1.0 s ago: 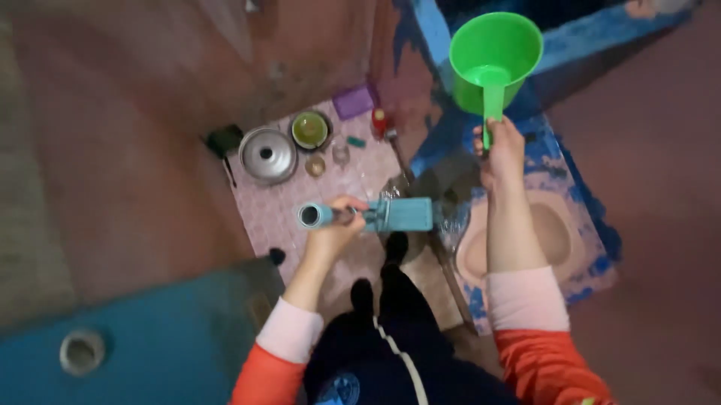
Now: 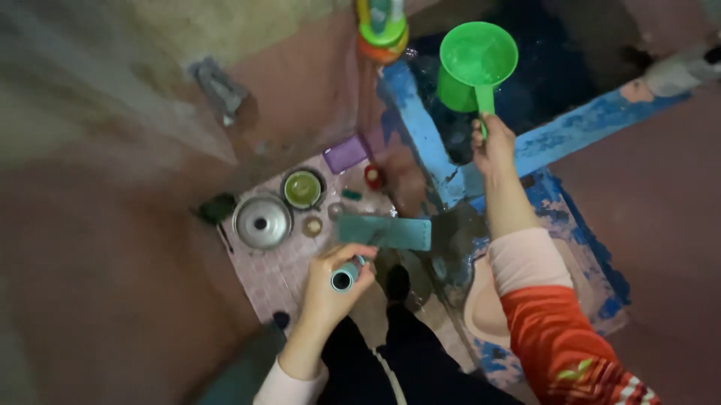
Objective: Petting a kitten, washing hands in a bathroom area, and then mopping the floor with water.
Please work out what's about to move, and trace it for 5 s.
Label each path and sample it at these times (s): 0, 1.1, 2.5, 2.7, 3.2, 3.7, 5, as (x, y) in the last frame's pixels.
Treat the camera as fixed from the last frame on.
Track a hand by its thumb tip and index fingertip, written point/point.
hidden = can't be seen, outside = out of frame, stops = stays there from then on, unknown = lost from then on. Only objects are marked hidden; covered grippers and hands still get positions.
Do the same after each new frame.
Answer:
green plastic water dipper: (477, 68) outside outside outside outside outside outside
teal flat mop: (372, 244) outside outside outside outside outside outside
left hand: (370, 270)/(371, 254) outside outside outside outside outside outside
right hand: (486, 114)/(482, 117) outside outside outside outside outside outside

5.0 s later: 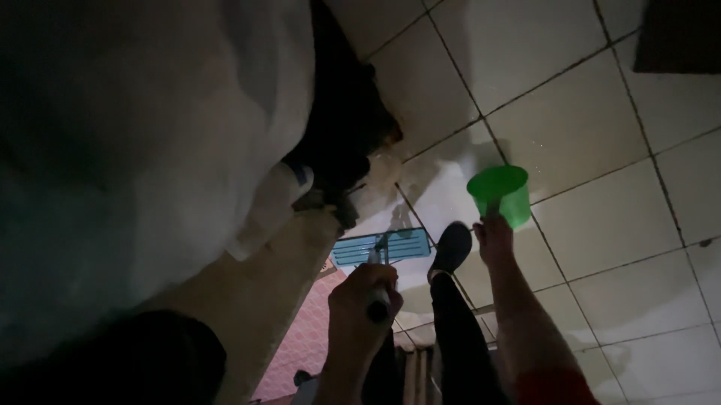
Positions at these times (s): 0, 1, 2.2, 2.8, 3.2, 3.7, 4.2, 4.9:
green plastic water dipper: (499, 195) (462, 167) outside outside outside outside outside outside
teal flat mop: (380, 251) (365, 307) outside outside outside outside outside outside
left hand: (396, 291)/(392, 276) (380, 344)/(379, 331) outside outside outside outside outside outside
right hand: (475, 220)/(482, 211) (457, 203)/(452, 196) outside outside outside outside outside/(49, 393) outside

